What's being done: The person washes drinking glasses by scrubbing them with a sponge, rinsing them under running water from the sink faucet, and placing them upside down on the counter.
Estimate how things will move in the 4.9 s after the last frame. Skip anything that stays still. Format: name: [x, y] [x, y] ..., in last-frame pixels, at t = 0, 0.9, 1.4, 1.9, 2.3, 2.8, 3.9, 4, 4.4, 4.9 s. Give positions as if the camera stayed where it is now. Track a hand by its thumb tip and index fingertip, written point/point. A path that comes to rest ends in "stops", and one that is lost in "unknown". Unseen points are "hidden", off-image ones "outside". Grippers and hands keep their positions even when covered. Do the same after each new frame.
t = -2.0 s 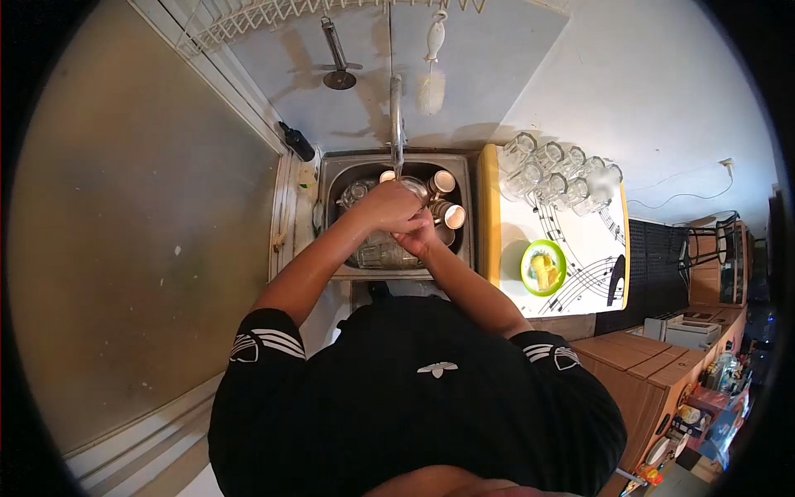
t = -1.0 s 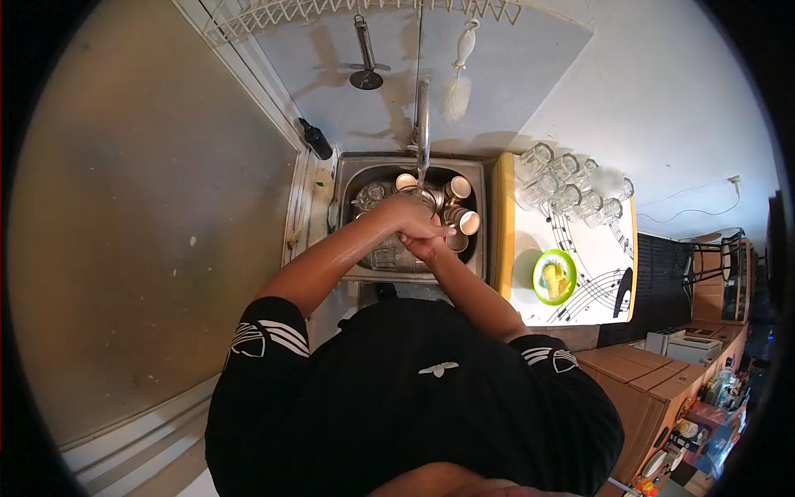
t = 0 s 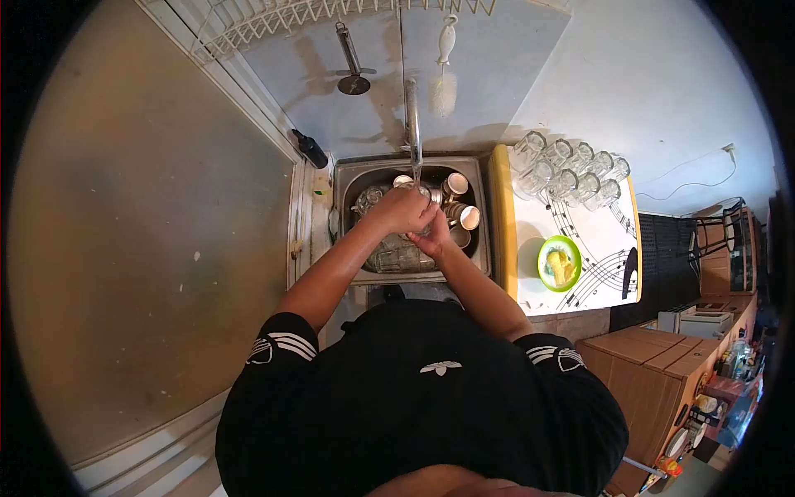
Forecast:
left hand: [439, 209]/[416, 211] [396, 193]/[406, 205] [402, 188]/[408, 202] [438, 232]/[424, 223] [430, 234]/[410, 234] [436, 219]/[415, 226] [434, 209]/[424, 209] [434, 207]/[423, 208] [430, 191]/[423, 200] [394, 196]/[404, 209]
right hand: [431, 202]/[418, 202] [433, 206]/[437, 209] [423, 220]/[438, 192] [438, 200]/[422, 202] [421, 198]/[405, 202] [422, 200]/[407, 206] [431, 207]/[415, 211] [432, 205]/[416, 208] [436, 203]/[420, 207] [421, 203]/[424, 197]

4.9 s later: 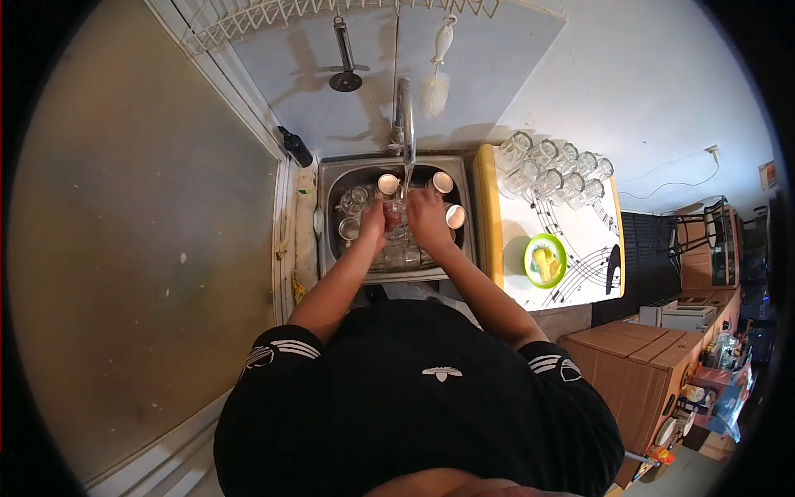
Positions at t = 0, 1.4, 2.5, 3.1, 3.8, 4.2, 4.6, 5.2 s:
clear faceted drinking glass: [397, 212] [379, 199] [382, 201] [413, 233] [490, 230] [615, 234] [624, 210] [604, 197]
left hand: [381, 195]/[391, 207] [359, 177]/[377, 193] [346, 187]/[363, 202] [384, 217]/[396, 232] [407, 212]/[414, 215] [420, 219]/[421, 218] [475, 236]/[473, 236] [488, 242]/[488, 241]
right hand: [409, 202]/[413, 196] [391, 204]/[378, 182] [428, 215]/[432, 200] [425, 227]/[433, 226] [495, 236]/[510, 220] [625, 238]/[638, 233] [628, 212]/[641, 207] [606, 197]/[620, 188]

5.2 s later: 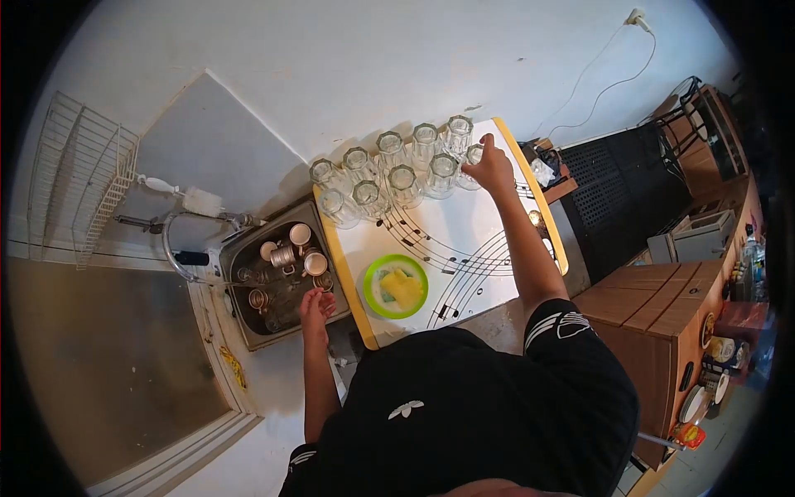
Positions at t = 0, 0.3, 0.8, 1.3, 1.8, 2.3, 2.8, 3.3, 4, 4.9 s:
clear faceted drinking glass: [247, 276] [247, 276] [247, 276] [247, 276] [247, 276] [247, 276] [255, 273] [251, 282] [269, 281] [307, 276]
left hand: [317, 293]/[321, 290] [312, 294]/[317, 292] [323, 285]/[327, 282] [321, 286]/[323, 285] [286, 301]/[287, 299] [248, 282]/[223, 274] [254, 280]/[237, 269] [250, 289]/[227, 275] [266, 293]/[249, 279] [278, 272]/[301, 271]
right hand: [466, 167]/[484, 144] [464, 166]/[483, 141] [463, 165]/[483, 142] [472, 168]/[491, 145] [328, 309]/[324, 299] [270, 299]/[272, 296] [256, 269]/[253, 283] [237, 262]/[232, 250] [229, 257]/[229, 245] [383, 295]/[391, 267]

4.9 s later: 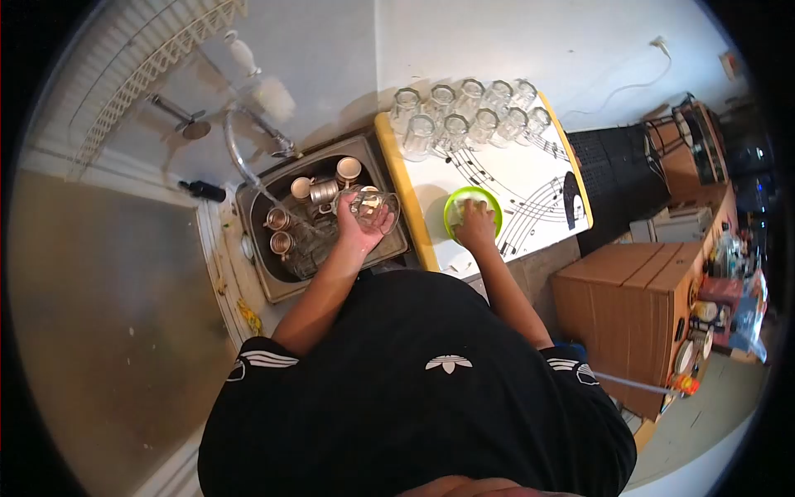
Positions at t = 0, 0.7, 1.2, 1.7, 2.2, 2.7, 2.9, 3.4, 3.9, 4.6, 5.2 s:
clear faceted drinking glass: [371, 206] [373, 207] [362, 215] [338, 230] [331, 230] [331, 217] [338, 213] [339, 214] [329, 199] [327, 200] [341, 188]
yellow and green sponge: [472, 216] [472, 213] [437, 181] [311, 235] [304, 226] [313, 208] [324, 184] [325, 174] [314, 152] [325, 175] [340, 175]
left hand: [352, 193]/[374, 196] [361, 194]/[374, 200] [348, 208]/[367, 210] [307, 208]/[338, 208] [296, 194]/[330, 198] [298, 189]/[333, 191] [304, 186]/[340, 187] [330, 197]/[348, 199] [316, 182]/[331, 171] [305, 170]/[335, 167] [322, 161]/[347, 167]
right hand: [457, 227]/[468, 200] [473, 215]/[467, 206] [433, 178]/[432, 174] [317, 236]/[310, 207] [312, 227]/[301, 210] [304, 218]/[306, 189] [310, 197]/[320, 178] [317, 178]/[331, 173] [304, 158]/[306, 154] [314, 183]/[317, 163] [334, 179]/[337, 161]

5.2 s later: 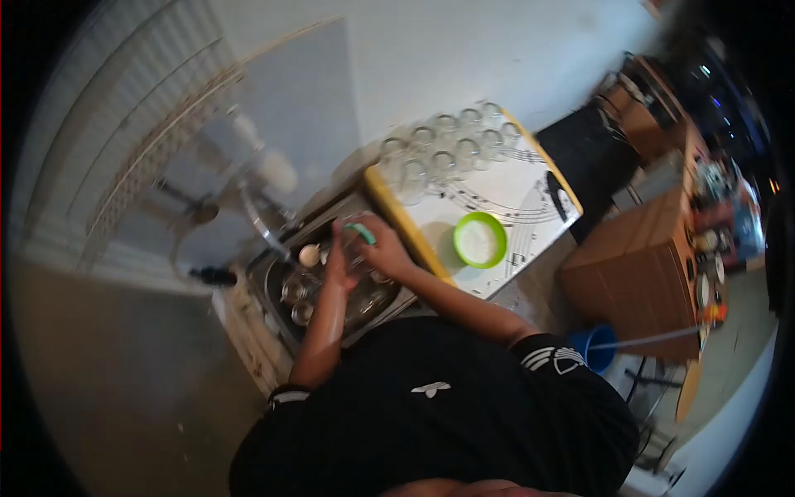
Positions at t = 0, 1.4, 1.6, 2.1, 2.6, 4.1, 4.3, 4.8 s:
clear faceted drinking glass: [355, 246] [379, 260] [372, 249] [356, 230] [379, 240] [358, 248] [352, 245] [343, 241]
yellow and green sponge: [360, 232] [376, 205] [375, 206] [363, 255] hidden [362, 252] [362, 253] [351, 249]
left hand: [337, 223]/[359, 225] [371, 233]/[388, 236] [361, 229]/[379, 227] [336, 218]/[356, 213] [365, 225]/[379, 223] [351, 241]/[365, 234] [347, 236]/[362, 228] [331, 227]/[349, 226]
right hand: [354, 237]/[352, 220] [371, 211]/[369, 206] [369, 209]/[366, 208] [380, 262]/[366, 243] [391, 262]/[383, 253] [371, 249]/[356, 249] [369, 260]/[359, 251] [365, 265]/[354, 257]

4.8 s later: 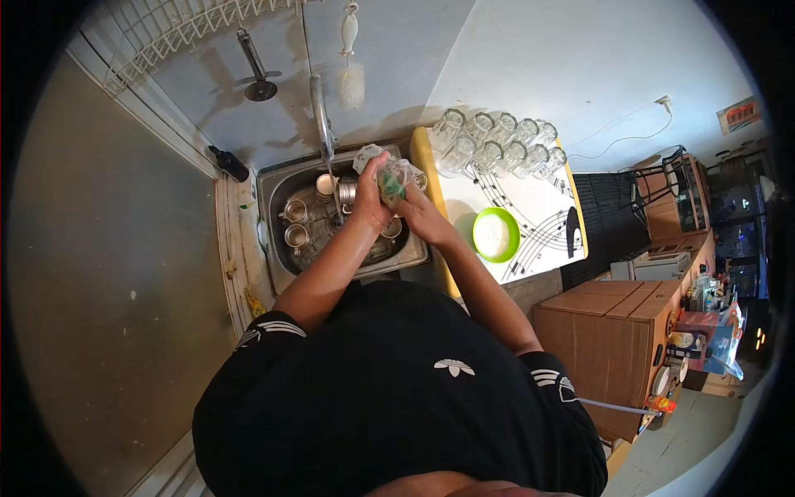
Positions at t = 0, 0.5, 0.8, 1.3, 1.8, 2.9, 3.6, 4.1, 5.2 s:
clear faceted drinking glass: [388, 171] [403, 182] [405, 186] [392, 169] [402, 177] [414, 159] [406, 186] [379, 191] [346, 209]
yellow and green sponge: [391, 181] [389, 169] [392, 173] [399, 181] hidden [438, 169] [414, 143] [419, 169] [498, 231]
left hand: [383, 153]/[399, 160] [397, 166]/[414, 170] [400, 167]/[414, 170] [381, 154]/[403, 156] [394, 161]/[413, 165] [420, 148]/[424, 142] [390, 152]/[410, 149] [364, 163]/[384, 163] [319, 189]/[341, 181]
right hand: [398, 202]/[390, 191] [396, 203]/[393, 191] [400, 205]/[396, 193] [405, 189]/[404, 166] [387, 198]/[381, 182] [451, 146]/[432, 149] [399, 147]/[391, 140] [395, 174]/[393, 166] [378, 172]/[377, 143]

